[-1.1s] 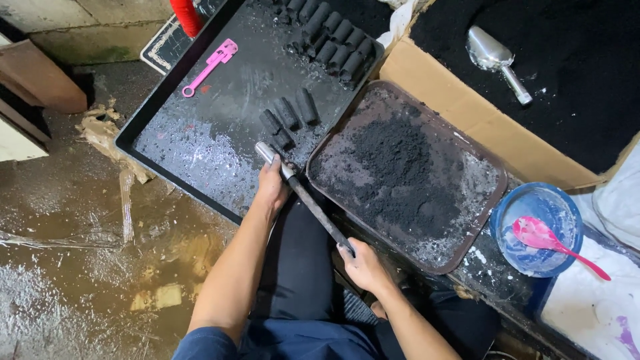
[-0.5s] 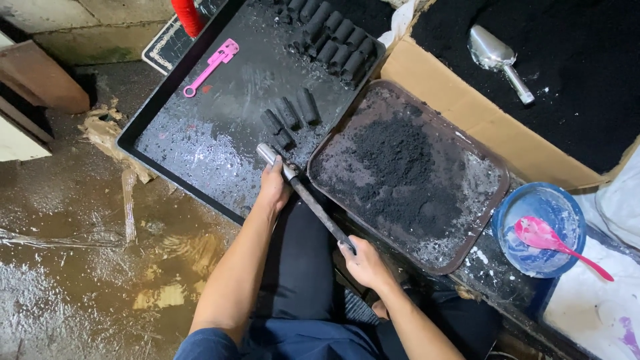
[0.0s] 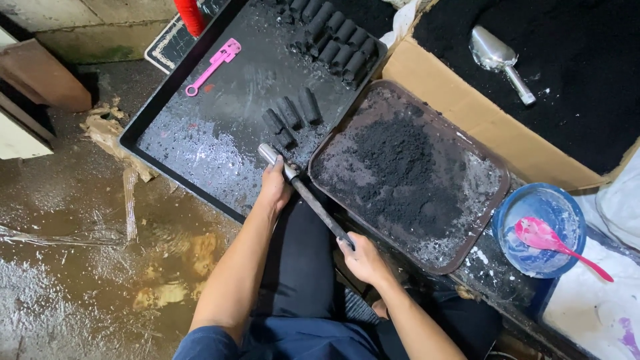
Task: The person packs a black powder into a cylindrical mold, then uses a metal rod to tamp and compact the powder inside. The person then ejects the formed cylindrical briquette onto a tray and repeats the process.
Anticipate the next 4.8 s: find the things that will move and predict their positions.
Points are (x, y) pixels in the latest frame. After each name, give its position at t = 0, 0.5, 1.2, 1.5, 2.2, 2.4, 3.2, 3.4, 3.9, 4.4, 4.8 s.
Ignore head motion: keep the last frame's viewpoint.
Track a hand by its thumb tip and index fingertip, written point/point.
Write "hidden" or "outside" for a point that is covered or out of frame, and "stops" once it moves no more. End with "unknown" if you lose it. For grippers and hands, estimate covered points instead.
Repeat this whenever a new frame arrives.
shiny metal tube mold: (278, 161) (279, 162) (278, 164) (278, 162) (279, 161) (278, 164) (281, 165) (284, 167) (287, 174) (293, 179) (315, 186)
dark metal tamping rod: (323, 215) (324, 214) (320, 214) (319, 213) (320, 212) (320, 214) (319, 212) (319, 211) (321, 215) (328, 219) (349, 234)
left hand: (280, 158)/(285, 160) (280, 158)/(286, 162) (279, 159)/(285, 164) (281, 159)/(285, 163) (282, 158)/(287, 162) (281, 160)/(287, 165) (284, 162)/(289, 168) (287, 163)/(291, 169) (290, 165)/(292, 174) (301, 172)/(286, 185) (325, 182)/(306, 189)
right hand: (339, 240)/(346, 249) (341, 240)/(348, 249) (332, 240)/(337, 250) (331, 236)/(337, 246) (335, 232)/(341, 241) (335, 233)/(340, 243) (332, 226)/(336, 238) (328, 220)/(331, 231) (320, 220)/(324, 230) (328, 226)/(332, 237) (351, 238)/(353, 250)

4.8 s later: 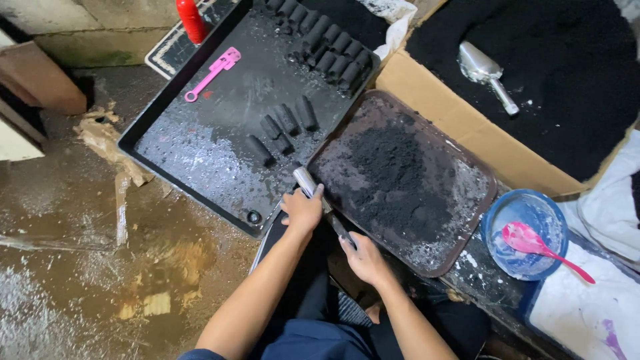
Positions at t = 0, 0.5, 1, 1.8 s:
shiny metal tube mold: (312, 189) (389, 205) (399, 198) (377, 171)
dark metal tamping rod: (345, 236) (405, 267) (420, 272) (455, 240)
left hand: (321, 185)/(303, 193) (404, 203)/(378, 203) (410, 198)/(398, 200) (391, 177)/(381, 167)
right hand: (346, 240)/(349, 252) (400, 256)/(393, 272) (422, 276)/(426, 275) (450, 265)/(454, 268)

